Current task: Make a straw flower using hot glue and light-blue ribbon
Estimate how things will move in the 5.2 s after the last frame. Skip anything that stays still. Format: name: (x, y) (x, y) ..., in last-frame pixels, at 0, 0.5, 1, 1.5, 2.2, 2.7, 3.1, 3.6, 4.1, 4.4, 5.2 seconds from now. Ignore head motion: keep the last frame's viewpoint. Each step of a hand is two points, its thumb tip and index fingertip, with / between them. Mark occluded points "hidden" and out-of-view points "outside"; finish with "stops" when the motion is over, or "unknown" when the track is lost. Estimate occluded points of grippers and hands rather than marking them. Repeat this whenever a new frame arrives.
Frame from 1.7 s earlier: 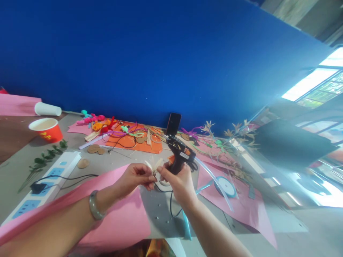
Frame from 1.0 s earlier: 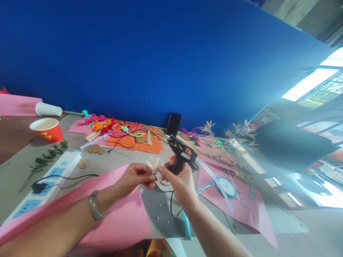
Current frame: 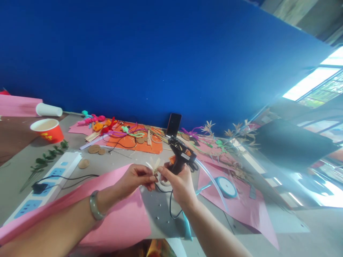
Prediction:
black hot glue gun: (182, 153) (183, 154) (185, 155) (183, 155) (191, 158) (183, 175) (175, 175) (174, 175) stops
pale straw flower: (153, 168) (153, 169) (155, 168) (154, 169) (151, 161) stops
left hand: (156, 178)/(154, 180) (156, 177)/(153, 178) (156, 176)/(156, 179) (156, 177)/(152, 177) (154, 170)/(149, 171) (150, 165)/(148, 169) (151, 166)/(149, 170) stops
right hand: (159, 165)/(167, 167) (159, 166)/(168, 167) (161, 164)/(168, 168) (159, 165)/(166, 167) (176, 162)/(171, 170) (173, 182)/(174, 188) (169, 184)/(170, 191) (167, 183)/(171, 189) (169, 184)/(172, 188) (169, 183)/(171, 185) (168, 184)/(175, 193)

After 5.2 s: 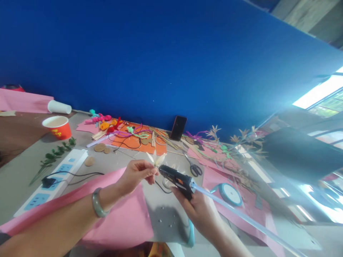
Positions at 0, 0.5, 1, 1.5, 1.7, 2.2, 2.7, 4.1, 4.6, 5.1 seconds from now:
black hot glue gun: (177, 179) (178, 177) (195, 173) (188, 167) (188, 167) (187, 168) (186, 167) (187, 168) (188, 168) (194, 169)
pale straw flower: (156, 161) (156, 161) (157, 162) (161, 170) stops
left hand: (157, 169)/(155, 173) (157, 169)/(155, 173) (158, 172)/(155, 174) (161, 177)/(156, 179) (161, 178)/(157, 180) (161, 176)/(157, 178) (160, 176)/(156, 178) (158, 176)/(157, 178) (156, 178)/(155, 181) (159, 175)/(156, 176)
right hand: (173, 187)/(179, 197) (173, 186)/(178, 195) (175, 181)/(178, 184) (165, 174)/(169, 174) (165, 173)/(169, 174) (164, 172)/(170, 174) (163, 172)/(170, 173) (163, 173)/(170, 173) (163, 174)/(170, 175) (170, 172)/(175, 174)

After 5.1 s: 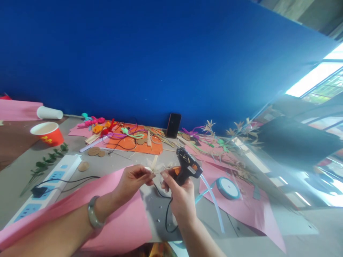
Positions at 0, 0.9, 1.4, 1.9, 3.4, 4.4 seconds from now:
black hot glue gun: (188, 166) (196, 168) (194, 167) (190, 158) (193, 161) (162, 158)
pale straw flower: (154, 168) (151, 162) (147, 158) (145, 157) (148, 159) (143, 153)
left hand: (154, 174)/(151, 176) (151, 170)/(148, 171) (149, 165)/(146, 165) (146, 164)/(145, 164) (149, 166)/(147, 168) (144, 160)/(142, 163)
right hand: (164, 171)/(169, 173) (181, 174)/(182, 179) (182, 176)/(185, 180) (184, 170)/(185, 167) (188, 169)/(189, 172) (160, 173)/(160, 166)

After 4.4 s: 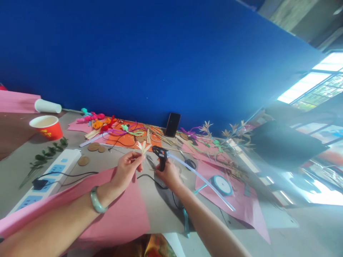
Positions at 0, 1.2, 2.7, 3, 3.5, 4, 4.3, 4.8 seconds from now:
black hot glue gun: (161, 156) (186, 165) (180, 169) (181, 169) (190, 177) (182, 184) (176, 183) (173, 182)
pale straw flower: (144, 149) (153, 167) (150, 173) (150, 174) (148, 169) (148, 165) (148, 165) (151, 164)
left hand: (145, 156)/(142, 159) (155, 172)/(150, 175) (154, 177)/(152, 176) (152, 178)/(152, 178) (150, 172)/(148, 175) (153, 171)/(150, 173) (152, 172)/(151, 176) (153, 172)/(152, 178)
right hand: (159, 170)/(158, 163) (160, 169)/(164, 170) (159, 174)/(158, 177) (159, 174)/(158, 177) (174, 180)/(171, 189) (174, 187)/(169, 183) (173, 186)/(169, 184) (169, 184)/(172, 187)

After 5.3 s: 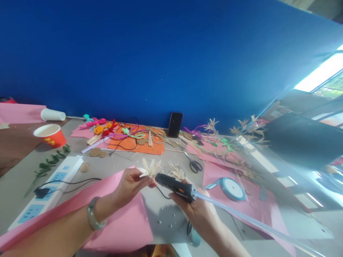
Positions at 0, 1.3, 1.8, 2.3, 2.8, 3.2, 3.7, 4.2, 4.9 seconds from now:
black hot glue gun: (176, 188) (180, 184) (181, 181) (195, 172) (189, 170) (183, 177) (180, 182) stops
right hand: (171, 190)/(175, 194) (171, 185)/(170, 183) (172, 184)/(170, 178) (178, 178)/(179, 179) (182, 178)/(177, 177) (175, 184)/(173, 191) (175, 190)/(181, 207) stops

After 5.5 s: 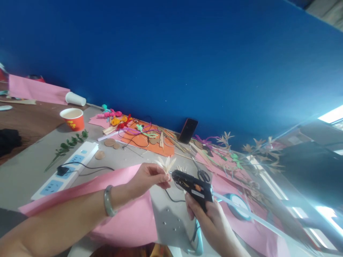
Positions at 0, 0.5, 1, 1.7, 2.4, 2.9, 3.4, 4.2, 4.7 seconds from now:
black hot glue gun: (194, 188) (194, 187) (192, 189) (192, 190) (192, 190) (192, 191) (218, 178) (198, 178) (203, 179)
pale straw flower: (167, 166) (166, 166) (166, 166) (166, 167) (166, 168) (166, 168) (166, 170) (169, 175) (169, 178)
left hand: (171, 177)/(167, 179) (171, 177)/(166, 178) (171, 176)/(166, 179) (171, 177)/(167, 179) (172, 179)/(167, 180) (171, 178)/(167, 180) (171, 181)/(167, 181) (169, 183)/(165, 186) (170, 186)/(166, 189)
right hand: (187, 195)/(194, 218) (187, 194)/(193, 216) (187, 196)/(193, 217) (187, 198)/(192, 216) (187, 196)/(193, 215) (188, 197)/(196, 219) (210, 183)/(208, 194) (195, 181)/(201, 190) (179, 185)/(175, 183)

